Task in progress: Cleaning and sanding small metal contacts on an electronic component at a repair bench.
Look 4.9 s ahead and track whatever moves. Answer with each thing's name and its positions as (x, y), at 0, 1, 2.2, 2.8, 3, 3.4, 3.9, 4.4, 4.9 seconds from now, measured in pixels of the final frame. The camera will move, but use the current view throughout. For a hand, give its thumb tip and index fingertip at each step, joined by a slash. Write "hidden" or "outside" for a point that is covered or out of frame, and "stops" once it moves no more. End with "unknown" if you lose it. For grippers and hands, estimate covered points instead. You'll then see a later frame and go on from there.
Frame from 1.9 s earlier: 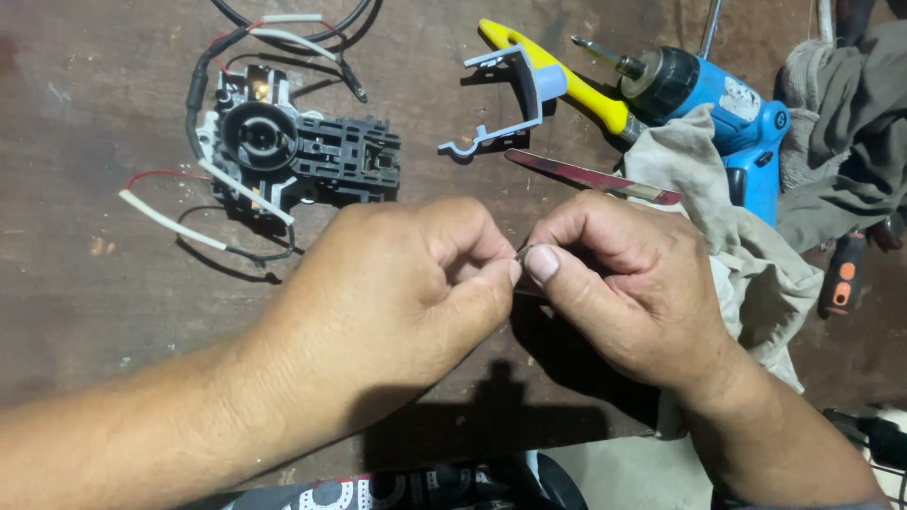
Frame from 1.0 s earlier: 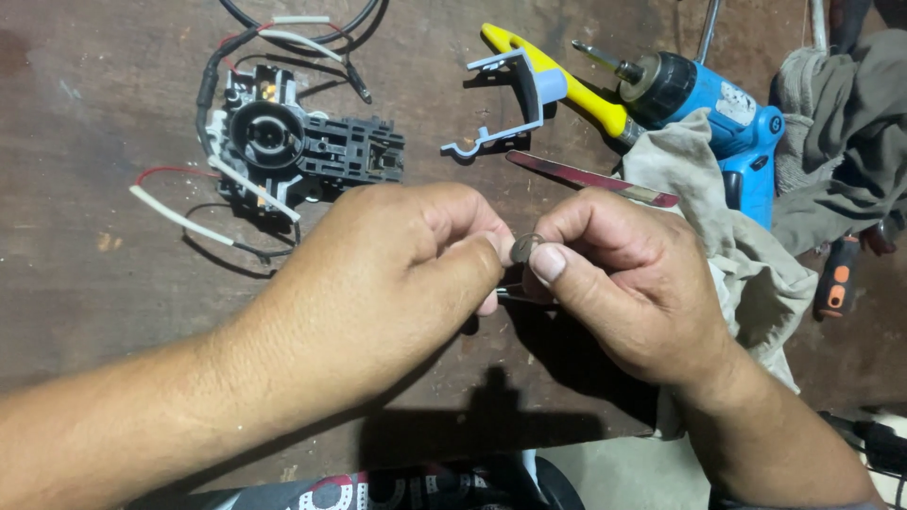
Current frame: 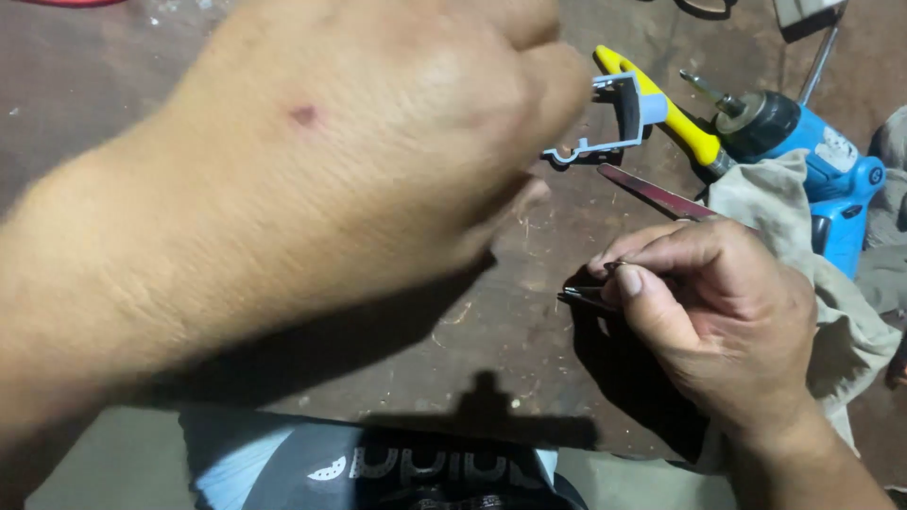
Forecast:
black plastic switch assembly with wires: (448, 157) (479, 207) (512, 222) (517, 223) (518, 221) (518, 223) (519, 228) stops
small round metal disc: (612, 265) hidden (528, 315) stops
red flat sanding file: (660, 195) (660, 195) (570, 226) (560, 218) (555, 217) (554, 218) (556, 227) stops
left hand: (465, 236)/(449, 233) (433, 246)/(414, 216) (503, 276)/(485, 211) (510, 276)/(478, 215) (510, 272)/(481, 209) (510, 276)/(476, 213) (514, 275)/(483, 223) (511, 280)/(477, 224) (518, 269)/(482, 221)
right hand: (618, 270)/(633, 272) (522, 333)/(523, 306) (589, 239)/(589, 218) (572, 231)/(579, 211) (571, 225)/(575, 212) (574, 223)/(572, 219) (575, 228)/(575, 225) (578, 230)/(584, 232) (577, 233)/(575, 230)

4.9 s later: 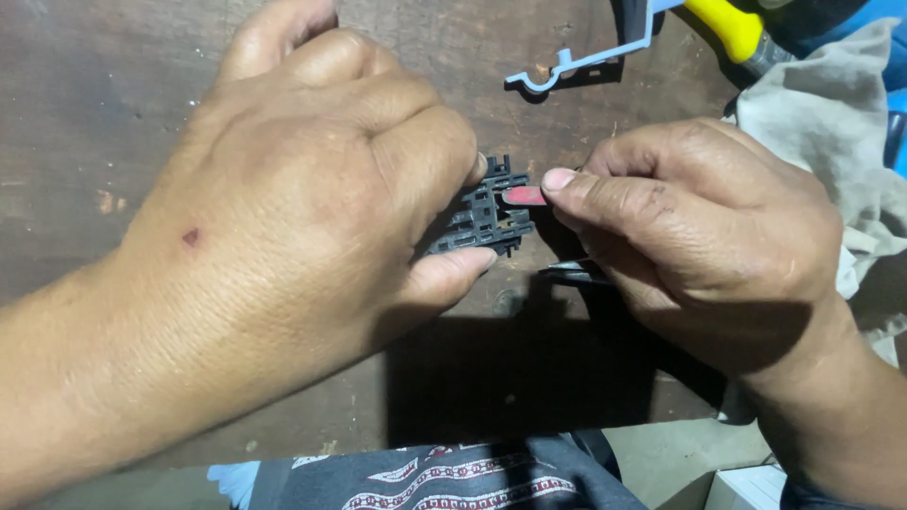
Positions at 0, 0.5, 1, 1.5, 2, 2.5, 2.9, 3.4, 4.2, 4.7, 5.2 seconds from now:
black plastic switch assembly with wires: (472, 215) (491, 238) (504, 259) (503, 261) (500, 250) (465, 228) (469, 240) (474, 250) (470, 236) hidden hidden
red flat sanding file: (529, 195) (580, 218) (534, 253) (535, 251) (536, 249) (583, 235) (591, 243) (523, 253) (539, 218) (524, 204) (521, 210)
left hand: (484, 252)/(420, 203) (466, 281)/(423, 234) (511, 223)/(425, 248) (481, 230)/(422, 236) (464, 264)/(424, 231) (477, 284)/(451, 198) (478, 300)/(483, 193) (465, 295)/(451, 219) (465, 265)/(406, 227) unknown
right hand: (556, 193)/(553, 190) (595, 225)/(612, 204) (543, 246)/(574, 240) (556, 230)/(582, 258) (551, 244)/(590, 251) (597, 238)/(611, 205) (625, 277)/(619, 215) (551, 268)/(560, 246) (564, 211)/(588, 215) (557, 200)/(569, 193) (543, 209)/(556, 202)

